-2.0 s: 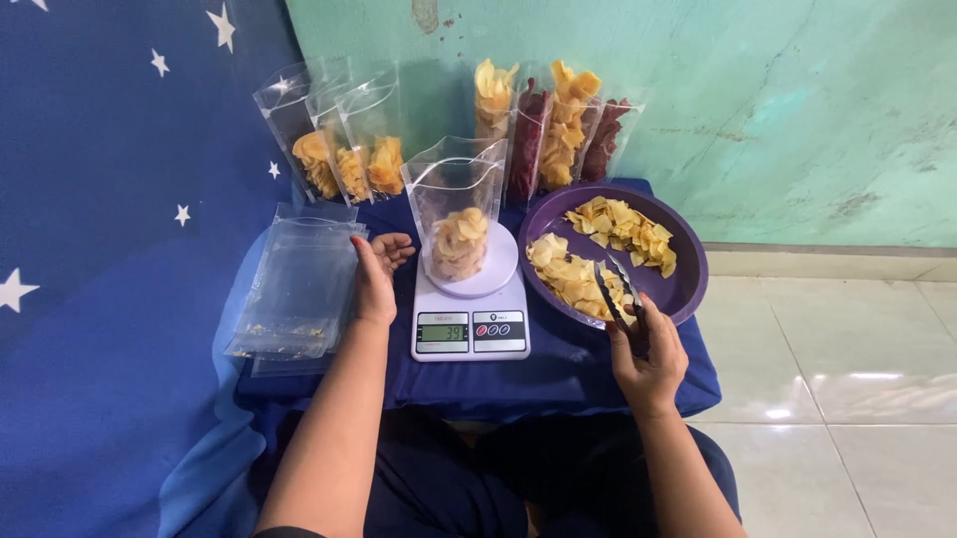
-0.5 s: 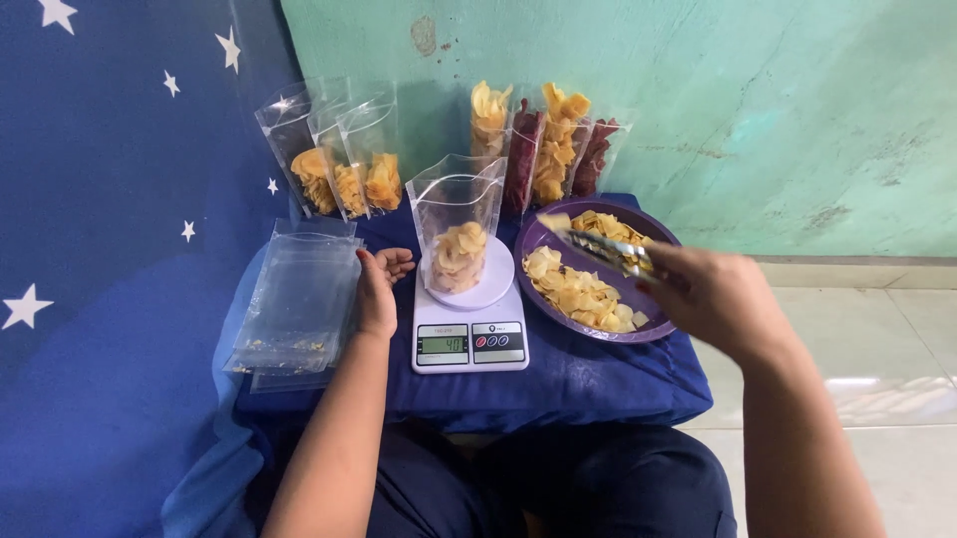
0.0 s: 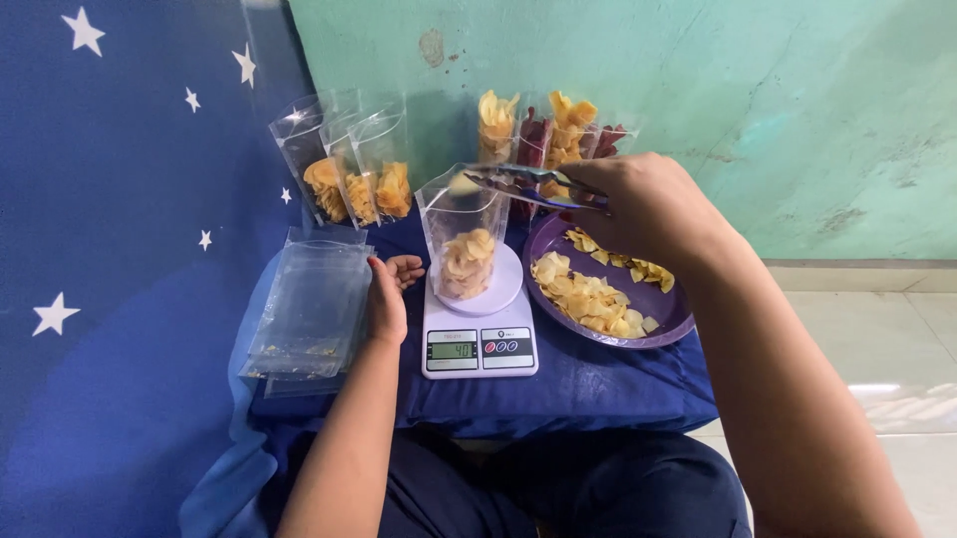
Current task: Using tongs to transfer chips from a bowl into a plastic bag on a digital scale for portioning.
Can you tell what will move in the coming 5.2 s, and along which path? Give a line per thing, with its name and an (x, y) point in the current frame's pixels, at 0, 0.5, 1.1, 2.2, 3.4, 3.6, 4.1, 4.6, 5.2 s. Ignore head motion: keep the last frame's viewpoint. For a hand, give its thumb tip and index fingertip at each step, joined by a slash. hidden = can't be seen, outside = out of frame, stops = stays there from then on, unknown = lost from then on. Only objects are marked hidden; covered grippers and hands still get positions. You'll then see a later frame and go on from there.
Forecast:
metal tongs: (535, 185) (650, 243) (721, 303) (694, 306) (688, 301) stops
clear pouch partly filled with pale chips: (465, 239) (465, 239) (465, 239) (430, 168) stops
left hand: (366, 261)/(420, 262) (375, 256)/(420, 261) (409, 270)/(425, 259) (413, 198)/(410, 188) (424, 193)/(413, 192) (418, 203)/(412, 200) (418, 204)/(413, 208) (428, 204)/(420, 214) (514, 187)/(468, 142)
right hand: (574, 216)/(559, 173) (638, 260)/(641, 257) (719, 309)/(713, 298) (687, 318)/(686, 302) (681, 316)/(680, 298) stops

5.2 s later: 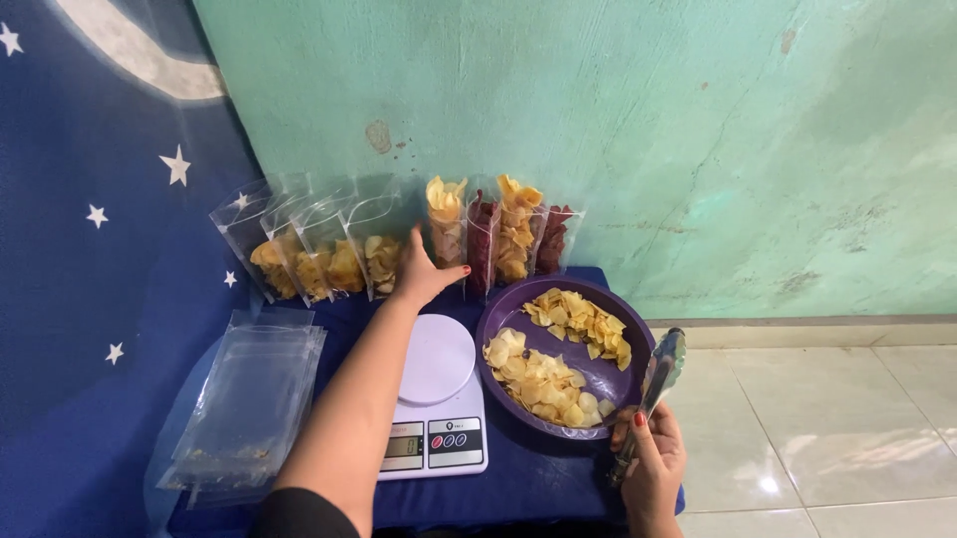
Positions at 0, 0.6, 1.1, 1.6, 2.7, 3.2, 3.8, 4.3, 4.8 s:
metal tongs: (649, 400) (646, 397) (652, 398) (605, 437) (580, 428) (576, 423) (601, 420) (599, 426) (585, 417)
clear pouch heaped with pale chips: (447, 229) (438, 232) (422, 252) (461, 340) (449, 357) (457, 360) (439, 349) (434, 357) (433, 354)
left hand: (466, 270)/(417, 224) (457, 262)/(433, 236) (432, 288)/(403, 248) (444, 365)/(455, 323) (462, 382)/(460, 338) (436, 376)/(470, 338) (422, 372)/(455, 319) (416, 384)/(458, 333) (413, 377)/(455, 330)
right hand: (638, 420)/(640, 394) (635, 416)/(639, 391) (641, 418)/(646, 390) (602, 480)/(614, 446) (595, 473)/(606, 417) (592, 458)/(591, 411) (621, 453)/(614, 413) (611, 460)/(608, 401) (593, 437)/(582, 397)

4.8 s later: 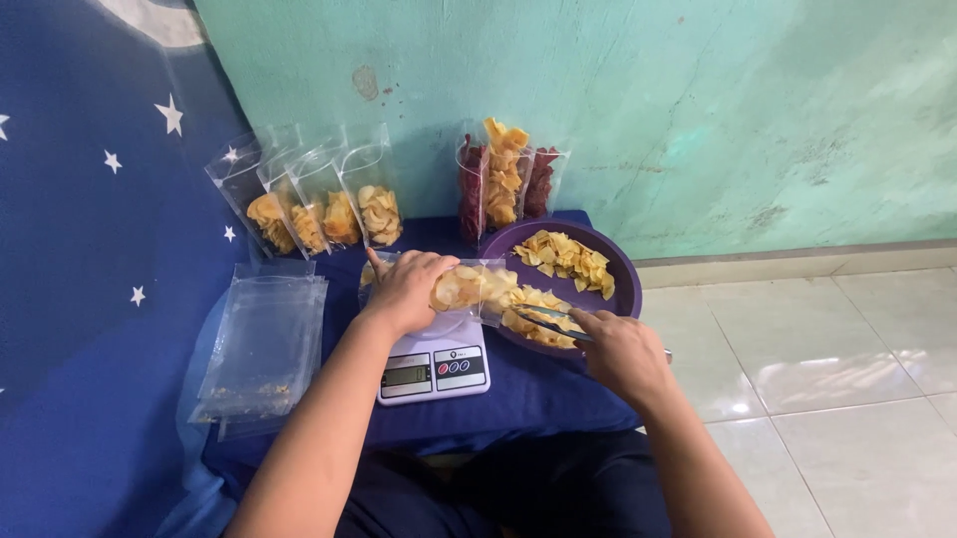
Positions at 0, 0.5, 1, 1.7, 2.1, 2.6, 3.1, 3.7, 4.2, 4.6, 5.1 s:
metal tongs: (577, 329) (566, 327) (549, 312) (552, 311) (594, 324) (631, 342) (607, 293) (588, 293) (584, 286) (555, 303) (538, 306)
clear pouch heaped with pale chips: (438, 285) (428, 282) (437, 287) (441, 289) (436, 285) (432, 287) (428, 286) (415, 290) (412, 291) (414, 292) (427, 293)
left hand: (421, 306)/(457, 263) (411, 304)/(444, 258) (421, 313)/(457, 264) (429, 314)/(463, 268) (420, 312)/(457, 264) (420, 314)/(447, 260) (416, 317)/(441, 259) (406, 320)/(428, 259) (404, 321)/(425, 258) (403, 320)/(428, 260) (414, 314)/(452, 264)
right hand: (585, 345)/(574, 313) (579, 356)/(583, 313) (559, 337)/(558, 301) (561, 332)/(561, 303) (615, 351)/(605, 320) (654, 365)/(646, 334) (613, 314)/(617, 290) (595, 309)/(587, 285) (591, 304)/(585, 279) (566, 329)/(557, 284) (545, 334)/(534, 283)

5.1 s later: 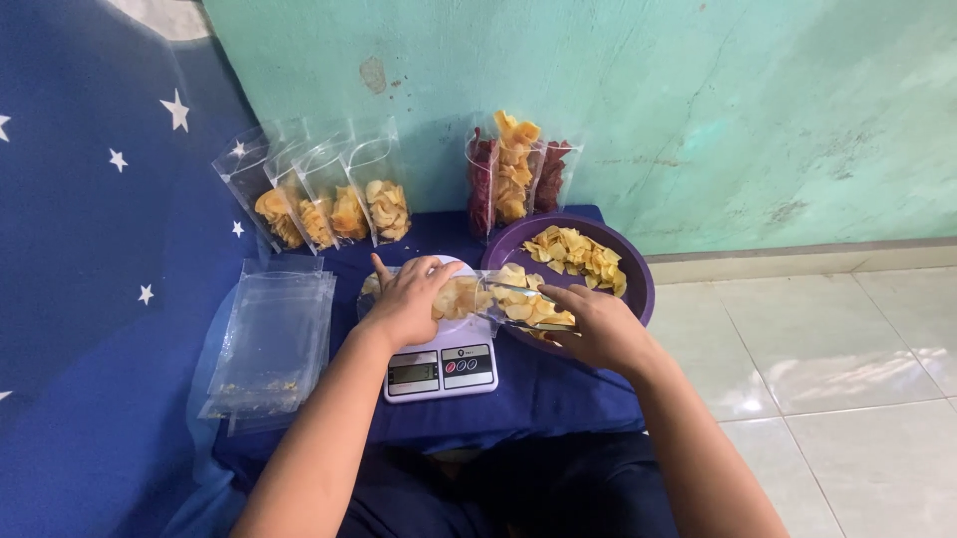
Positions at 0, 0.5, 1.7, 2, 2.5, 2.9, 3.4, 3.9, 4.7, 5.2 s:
metal tongs: (547, 309) (554, 309) (589, 310) (561, 310) (552, 310) (555, 313) (597, 319) (626, 332) (607, 337) (611, 343)
clear pouch heaped with pale chips: (434, 294) (440, 293) (425, 284) (433, 289) (446, 298) (458, 293) (465, 290) (460, 289) (423, 263) (422, 259)
left hand: (421, 317)/(459, 265) (424, 311)/(464, 266) (407, 306)/(443, 256) (416, 309)/(451, 259) (433, 315)/(474, 276) (446, 314)/(483, 274) (451, 309)/(484, 270) (443, 308)/(481, 263) (432, 309)/(425, 239) (455, 305)/(412, 253)
right hand: (554, 338)/(543, 286) (576, 335)/(561, 291) (607, 338)/(590, 292) (579, 338)/(563, 290) (565, 329)/(545, 285) (568, 327)/(550, 292) (610, 337)/(597, 303) (640, 348)/(621, 316) (632, 366)/(625, 321) (631, 382)/(631, 330)

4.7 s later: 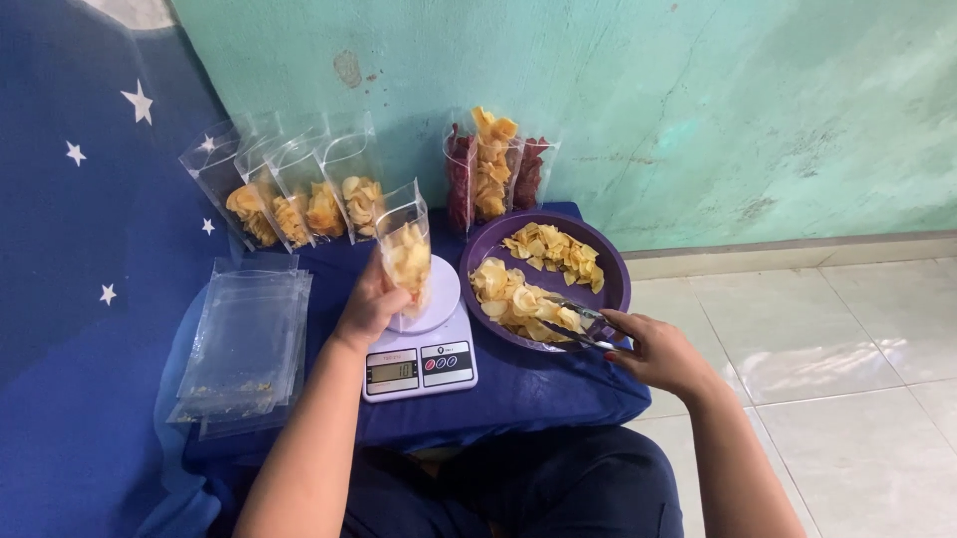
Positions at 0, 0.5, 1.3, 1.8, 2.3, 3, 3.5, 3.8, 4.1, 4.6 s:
metal tongs: (586, 329) (590, 335) (594, 350) (598, 364) (607, 359) (606, 351) (602, 359) (601, 359) (593, 365) (609, 359)
clear pouch heaped with pale chips: (404, 257) (402, 253) (399, 262) (399, 262) (399, 262) (399, 262) (401, 257) (345, 252) (369, 293) (424, 277)
left hand: (413, 304)/(406, 234) (437, 300)/(393, 249) (375, 326)/(343, 291) (355, 325)/(335, 305) (351, 327)/(336, 308) (372, 329)/(350, 314) (420, 297)/(398, 277) (372, 282)/(335, 253) (360, 300)/(351, 272) (399, 283)/(412, 251)
right hand: (610, 356)/(603, 313) (610, 372)/(609, 321) (594, 391)/(613, 349) (606, 408)/(630, 363) (610, 404)/(637, 361) (599, 371)/(604, 339) (597, 383)/(600, 344) (593, 386)/(600, 346) (586, 393)/(593, 350) (609, 404)/(618, 361)

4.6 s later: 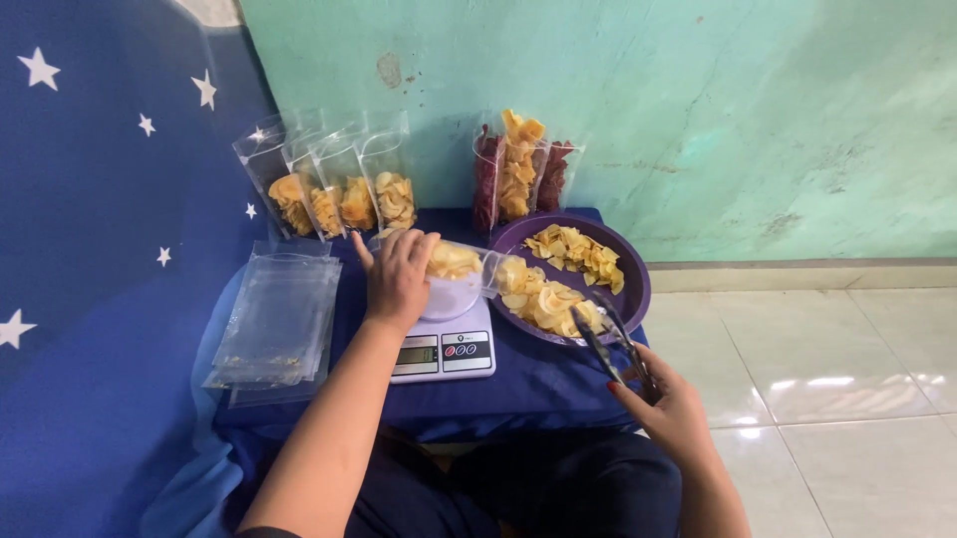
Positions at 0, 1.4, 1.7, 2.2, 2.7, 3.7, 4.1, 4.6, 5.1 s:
metal tongs: (618, 348) (537, 303) (541, 298) (568, 306) (565, 302) (572, 317) (570, 322) (561, 327) (564, 326)
clear pouch heaped with pale chips: (444, 260) (472, 271) (474, 271) (462, 265) (449, 255) (436, 239) stops
left hand: (420, 267)/(434, 237) (451, 259)/(471, 249) (453, 261)/(471, 253) (434, 253)/(455, 245) (415, 253)/(437, 240) (421, 265)/(418, 234) (445, 276)/(418, 244) (355, 285)/(364, 271) (342, 290)/(371, 287)
right hand: (616, 391)/(627, 352) (543, 317)/(540, 274) (553, 317)/(550, 283) (582, 331)/(579, 298) (580, 316)/(569, 291) (587, 345)/(593, 299) (573, 357)/(593, 312) (566, 347)/(582, 320) (571, 349)/(587, 324)

